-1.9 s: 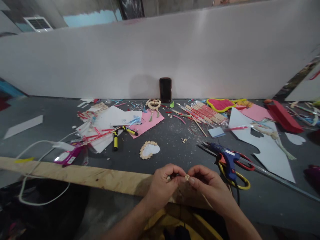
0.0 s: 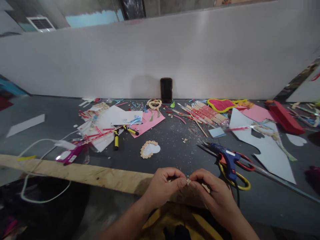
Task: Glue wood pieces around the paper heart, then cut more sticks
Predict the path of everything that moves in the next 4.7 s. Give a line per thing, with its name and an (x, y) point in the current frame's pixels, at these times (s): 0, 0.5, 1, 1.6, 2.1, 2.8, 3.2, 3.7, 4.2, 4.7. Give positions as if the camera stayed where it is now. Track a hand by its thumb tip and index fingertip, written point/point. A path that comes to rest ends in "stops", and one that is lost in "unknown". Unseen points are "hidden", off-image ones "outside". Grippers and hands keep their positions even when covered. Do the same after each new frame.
small cluster of glued wood pieces: (189, 181) (189, 183) (189, 183) (188, 182) (194, 166) (189, 169) (204, 159) (191, 160) (179, 160) (179, 160)
left hand: (188, 179)/(187, 182) (188, 181)/(188, 184) (188, 180)/(189, 185) (188, 182)/(188, 184) (162, 159)/(161, 158) (190, 175)/(189, 176) (167, 161)/(167, 168) (153, 154)/(153, 167) (174, 164)/(174, 174) (177, 167)/(180, 166)
right hand: (192, 181)/(190, 183) (191, 185)/(190, 185) (192, 186)/(190, 187) (191, 186)/(189, 185) (196, 169)/(196, 167) (190, 171)/(189, 168) (205, 160)/(204, 158) (179, 161)/(177, 159) (179, 175)/(175, 168) (198, 162)/(194, 163)

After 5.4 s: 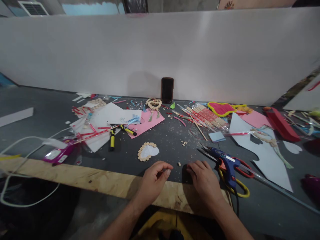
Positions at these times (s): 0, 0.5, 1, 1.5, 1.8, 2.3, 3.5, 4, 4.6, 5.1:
left hand: (169, 170)/(173, 169) (167, 171)/(171, 171) (168, 172)/(173, 172) (167, 174)/(172, 173) (168, 173)/(173, 173) (165, 172)/(169, 172) (198, 167)/(198, 165) (175, 161)/(176, 160) (169, 166)/(170, 165) (173, 167)/(175, 166)
right hand: (190, 167)/(187, 170) (195, 166)/(189, 165) (195, 173)/(188, 176) (190, 168)/(187, 169) (190, 166)/(188, 169) (196, 170)/(192, 175) (215, 188)/(209, 182) (212, 181)/(202, 169) (216, 187)/(207, 172) (203, 187)/(196, 176)

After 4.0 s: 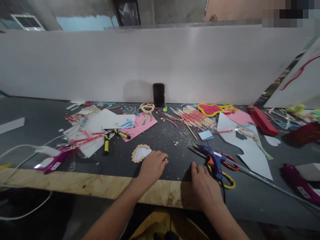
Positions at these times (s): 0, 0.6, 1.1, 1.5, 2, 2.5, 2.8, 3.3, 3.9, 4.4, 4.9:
left hand: (166, 160)/(167, 159) (160, 164)/(162, 163) (165, 166)/(167, 165) (165, 167)/(168, 164) (164, 167)/(166, 164) (161, 168)/(164, 165) (160, 167)/(163, 166) (164, 170)/(167, 166) (180, 173)/(183, 168) (186, 184)/(189, 173) (180, 175)/(184, 173)
right hand: (201, 176)/(192, 165) (205, 181)/(197, 168) (193, 182)/(187, 173) (189, 182)/(180, 173) (177, 177)/(171, 172) (173, 172)/(173, 174) (171, 174)/(170, 176) (194, 172)/(193, 177) (196, 168)/(192, 170) (189, 174)/(187, 179) (185, 174)/(186, 174)

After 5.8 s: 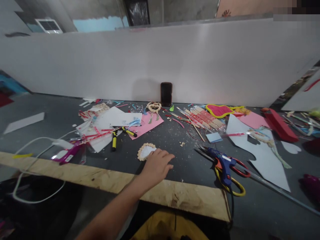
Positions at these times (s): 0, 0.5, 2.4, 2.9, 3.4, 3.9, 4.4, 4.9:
blue hot glue gun: (223, 161) (223, 161) hidden (215, 180) (216, 181) stops
left hand: (172, 165)/(174, 158) (180, 142)/(182, 142) (183, 164)/(182, 163) (184, 167)/(184, 164) (184, 167)/(182, 163) (184, 168)/(183, 167) stops

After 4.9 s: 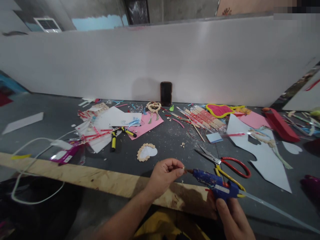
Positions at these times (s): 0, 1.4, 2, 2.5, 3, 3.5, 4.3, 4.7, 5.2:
blue hot glue gun: (217, 184) hidden (221, 163) stops
small cluster of glued wood pieces: hidden (170, 166) (170, 166) (175, 169) (182, 177) (184, 180) (184, 186) stops
tiny cut wood piece: (184, 169) (161, 168) (159, 170) (169, 172) (179, 178) hidden hidden hidden hidden
left hand: (185, 169)/(183, 168) (161, 167)/(160, 167) (159, 169)/(158, 169) (169, 173)/(169, 172) (176, 178)/(179, 179) (179, 180)/(182, 179) (183, 184)/(184, 187) stops

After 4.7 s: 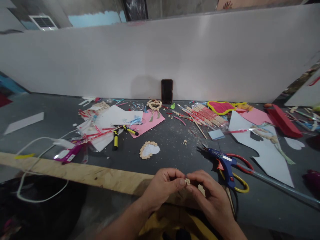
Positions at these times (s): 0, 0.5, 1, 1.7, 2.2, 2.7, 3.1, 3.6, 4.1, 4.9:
blue hot glue gun: (225, 160) (225, 160) (225, 160) (225, 160) (224, 160) (221, 172) (214, 174) stops
small cluster of glued wood pieces: (187, 181) (188, 183) (185, 168) stops
tiny cut wood piece: hidden hidden hidden (186, 143) (185, 150) (184, 159) (183, 161) stops
left hand: (187, 181)/(187, 183) (187, 181)/(186, 184) (175, 157)/(180, 152) (184, 144)/(184, 145) (181, 153)/(183, 154) (183, 159)/(184, 159) (183, 160)/(183, 160) stops
right hand: (190, 186)/(187, 178) (189, 186)/(186, 182) (189, 169)/(186, 167) (221, 173)/(222, 168) (225, 170)/(229, 170) (220, 184)/(214, 177) (214, 185)/(207, 182) (212, 188)/(208, 181) stops

